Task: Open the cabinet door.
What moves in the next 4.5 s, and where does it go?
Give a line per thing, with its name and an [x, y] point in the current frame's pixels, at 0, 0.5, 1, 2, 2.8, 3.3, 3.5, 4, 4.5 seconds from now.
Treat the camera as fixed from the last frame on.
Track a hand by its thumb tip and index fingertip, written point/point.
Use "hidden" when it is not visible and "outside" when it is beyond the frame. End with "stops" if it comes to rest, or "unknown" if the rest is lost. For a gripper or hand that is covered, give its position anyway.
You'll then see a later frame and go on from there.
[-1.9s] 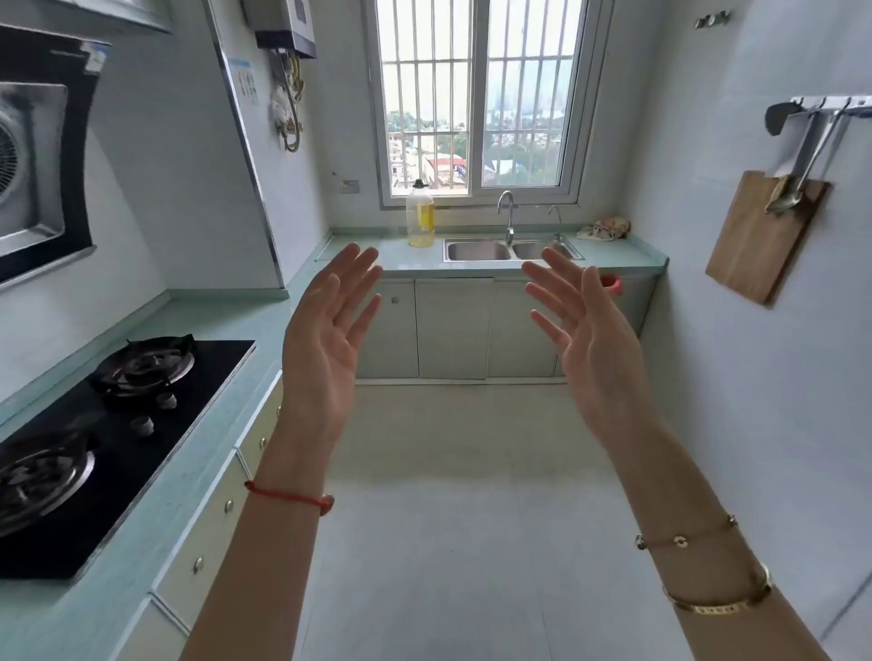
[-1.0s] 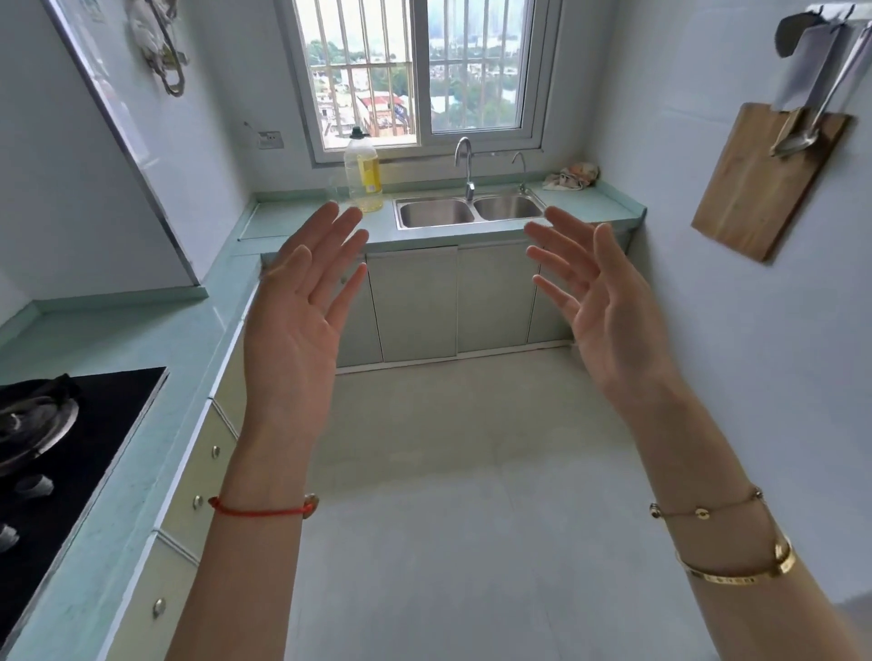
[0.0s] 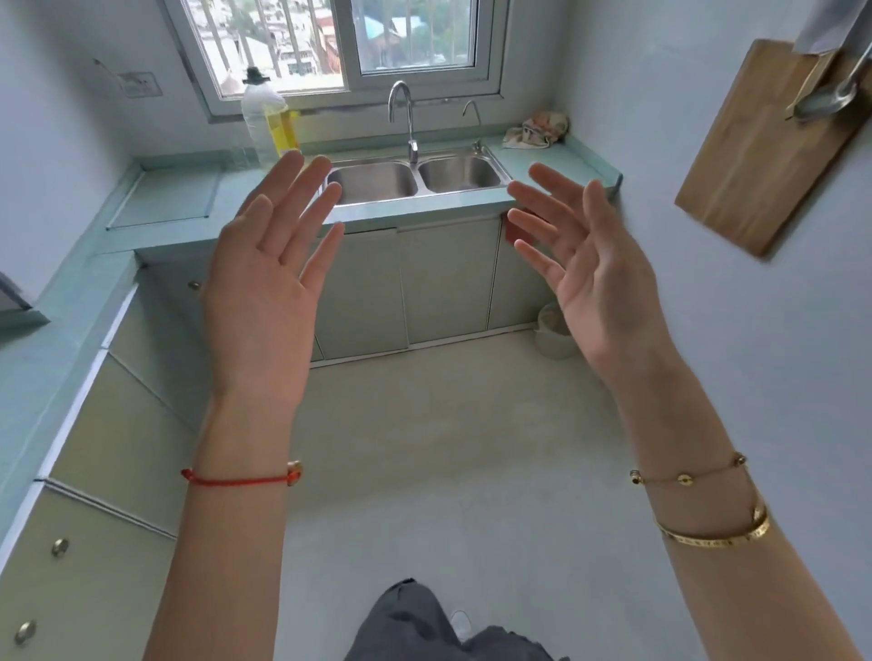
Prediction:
left hand: [264, 207]/[301, 162] [372, 128]/[392, 104] [432, 64]/[444, 49] [521, 57]/[511, 49] [453, 63]/[433, 56] [482, 79]/[455, 74] [505, 98]/[477, 96] [541, 152]/[514, 155] [540, 182]/[516, 186]
right hand: [589, 186]/[532, 172] [582, 122]/[542, 115] [588, 59]/[558, 56] [596, 42]/[570, 45] [482, 40]/[458, 44] [465, 51]/[448, 58] [477, 65]/[464, 74] [503, 114]/[496, 121] [501, 143]/[495, 151]

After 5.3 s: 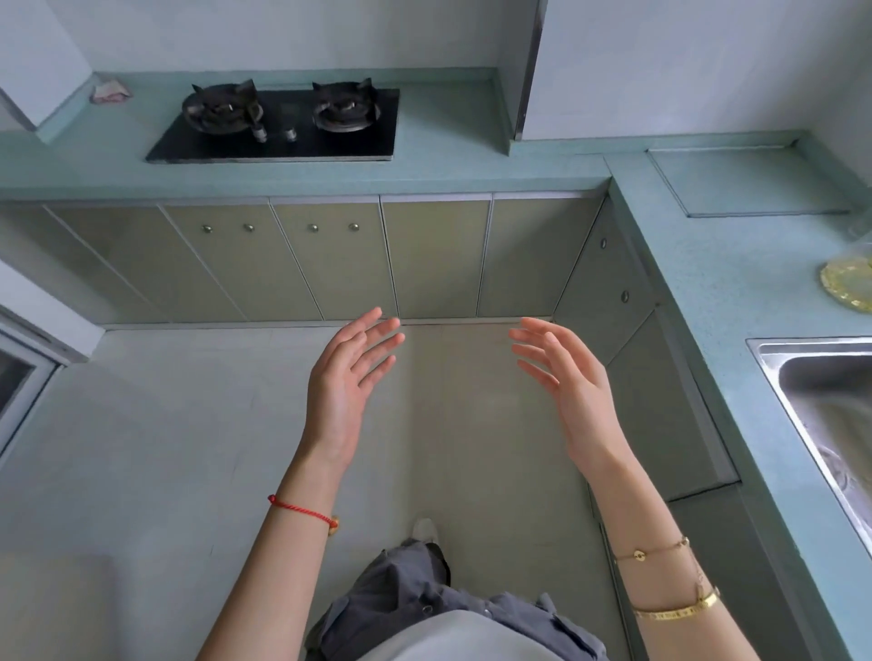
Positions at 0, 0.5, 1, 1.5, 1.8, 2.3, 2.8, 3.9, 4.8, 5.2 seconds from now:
olive-green cabinet door: [436, 259] [436, 259] [436, 259] [436, 259] [436, 259] [436, 259] [436, 259] [426, 266] [427, 274] [422, 277]
left hand: [359, 335]/[380, 311] [385, 213]/[403, 204] [442, 158]/[452, 154] [462, 182]/[465, 180] [467, 199]/[467, 196] [469, 206]/[472, 199] [474, 204]/[474, 195] [472, 260]/[458, 245] [467, 266]/[453, 257] [449, 277]/[437, 266]
right hand: [545, 336]/[520, 326] [514, 210]/[498, 205] [519, 146]/[505, 145] [501, 172]/[493, 170] [494, 198]/[488, 194] [493, 204]/[491, 194] [496, 203]/[494, 196] [468, 244]/[469, 243] [461, 249]/[461, 248] [446, 258]/[443, 256]

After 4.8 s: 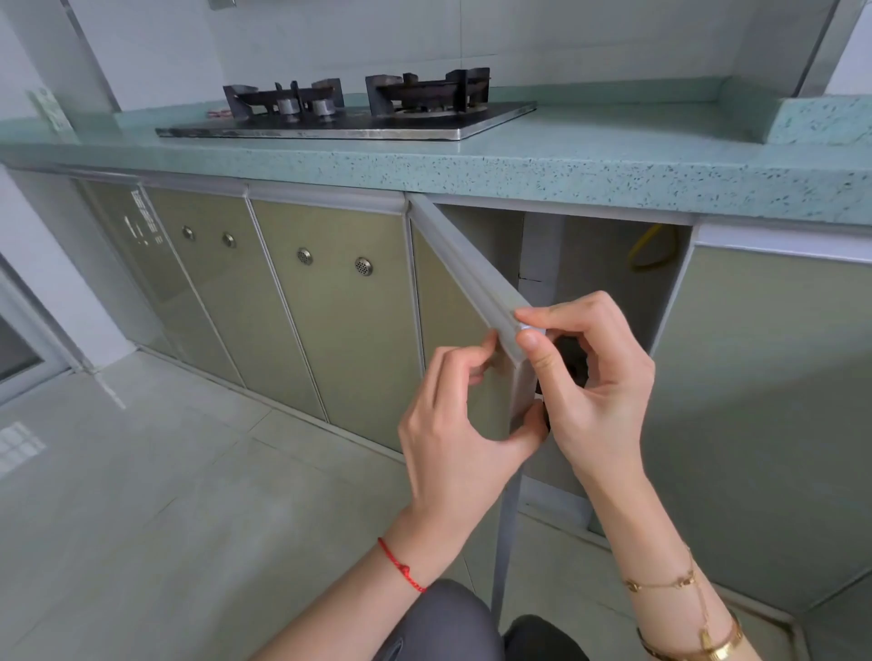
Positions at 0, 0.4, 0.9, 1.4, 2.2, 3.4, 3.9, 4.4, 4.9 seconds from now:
olive-green cabinet door: [461, 395] [437, 400] [372, 428] [339, 405] [334, 402] [365, 325] stops
grey-green cabinet door: [749, 429] [749, 429] [749, 429] [749, 429] [749, 429] [749, 429] [749, 429] [799, 456] [826, 513]
left hand: [543, 402]/[498, 355] [465, 419]/[429, 364] [308, 413]/[285, 360] [220, 384]/[216, 334] [204, 368]/[179, 320] [595, 302]/[606, 274] [687, 276]/[694, 257] [686, 305]/[701, 296] [786, 421]/[799, 401]
right hand: [527, 326]/[525, 321] [453, 341]/[445, 329] [273, 345]/[270, 327] [180, 319]/[182, 305] [177, 316]/[173, 286] [661, 296]/[676, 276] [706, 260]/[724, 235] [701, 254]/[719, 232] [871, 343]/outside

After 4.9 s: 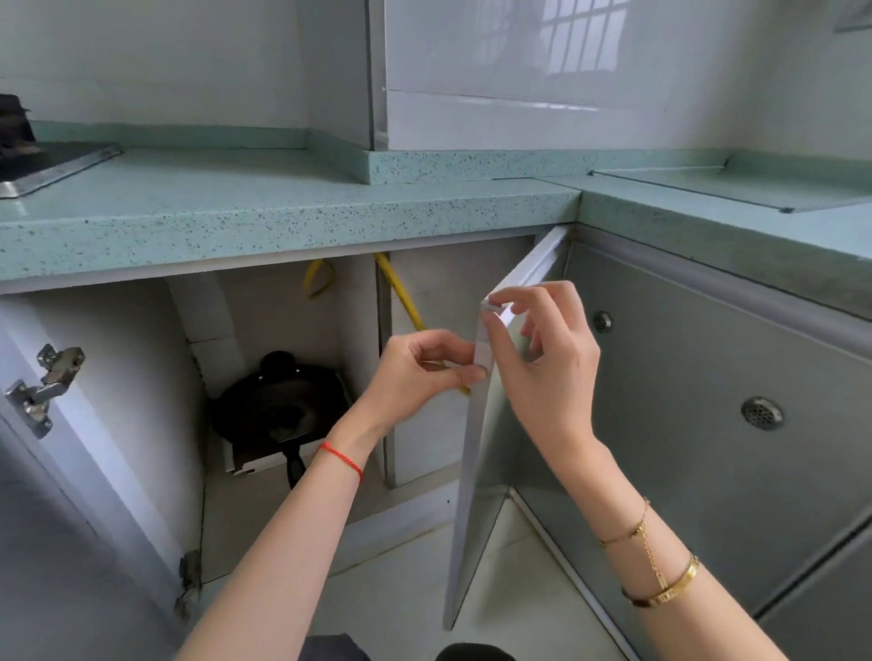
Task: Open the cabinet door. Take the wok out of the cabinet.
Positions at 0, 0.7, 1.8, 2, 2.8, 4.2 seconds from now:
grey-green cabinet door: [501, 416] [608, 420] [629, 413] [628, 384] stops
left hand: [477, 377]/[477, 361] [711, 404]/[686, 389] [777, 408]/[777, 366] [693, 388]/[695, 365] [270, 423]/[274, 412] [292, 453]/[295, 465]
right hand: [497, 311]/[500, 304] [738, 347]/[740, 341] [799, 345]/[805, 325] [713, 333]/[711, 323] [332, 408]/[326, 411] [281, 462]/[288, 474]

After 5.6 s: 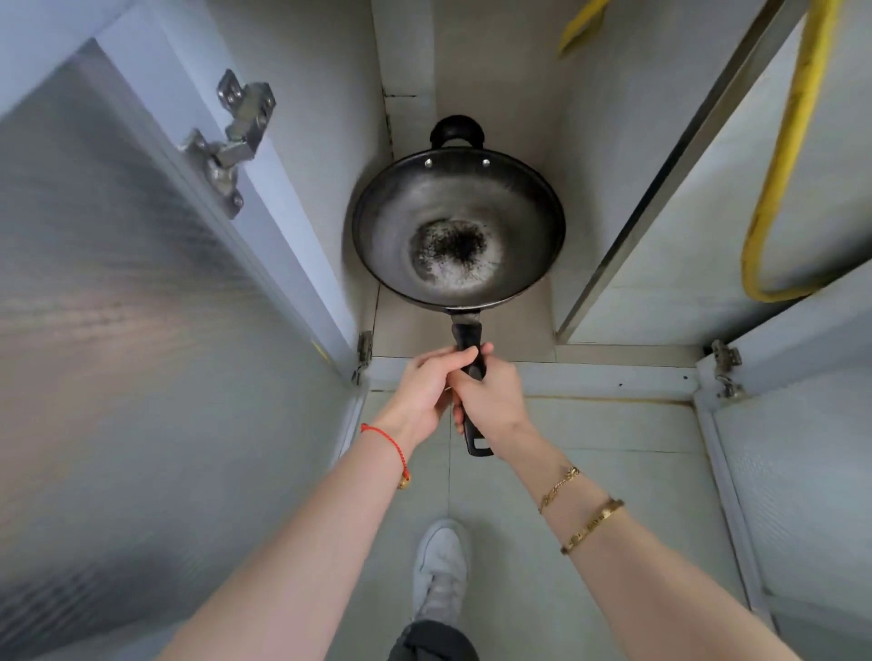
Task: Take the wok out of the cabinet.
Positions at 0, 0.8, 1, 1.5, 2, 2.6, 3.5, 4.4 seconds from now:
black wok with long handle: [459, 230] [488, 499] hidden hidden hidden hidden hidden hidden
left hand: [478, 353]/[490, 354] outside unknown
right hand: [455, 373]/[456, 375] outside unknown

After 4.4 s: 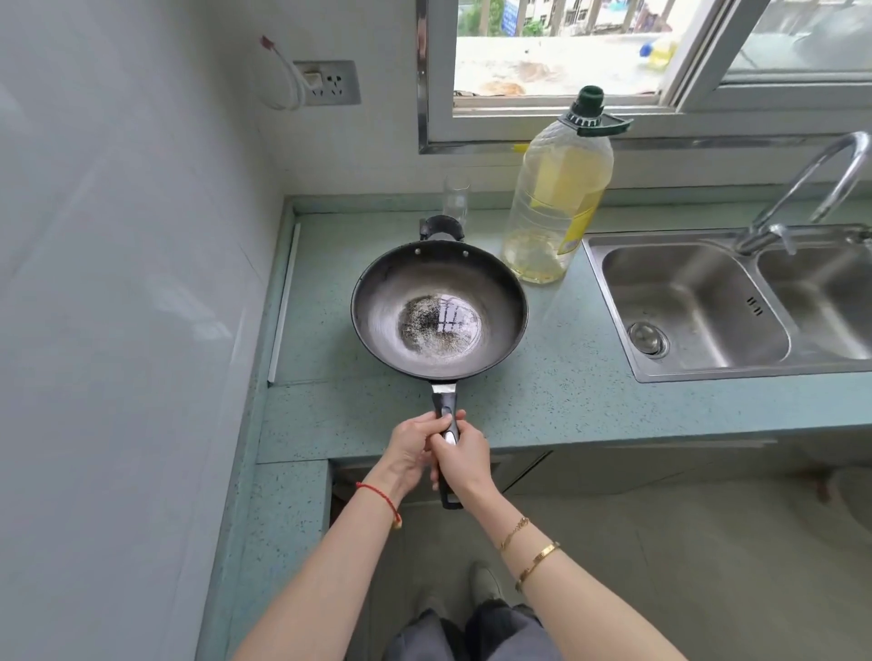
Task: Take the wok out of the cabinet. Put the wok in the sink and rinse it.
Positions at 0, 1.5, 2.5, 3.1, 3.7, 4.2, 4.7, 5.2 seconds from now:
left hand: [452, 422]/[461, 419] [448, 422]/[457, 423] [454, 420]/[464, 434] [371, 396]/[383, 382] [397, 506]/[411, 472] [411, 579]/[422, 537] [417, 497]/[432, 481] [433, 424]/[436, 426]
right hand: [437, 436]/[439, 434] [430, 442]/[439, 427] [445, 439]/[454, 446] [530, 401]/[522, 400] [633, 480]/[608, 468] [646, 510]/[622, 502] [593, 459]/[583, 437] [461, 421]/[469, 416]

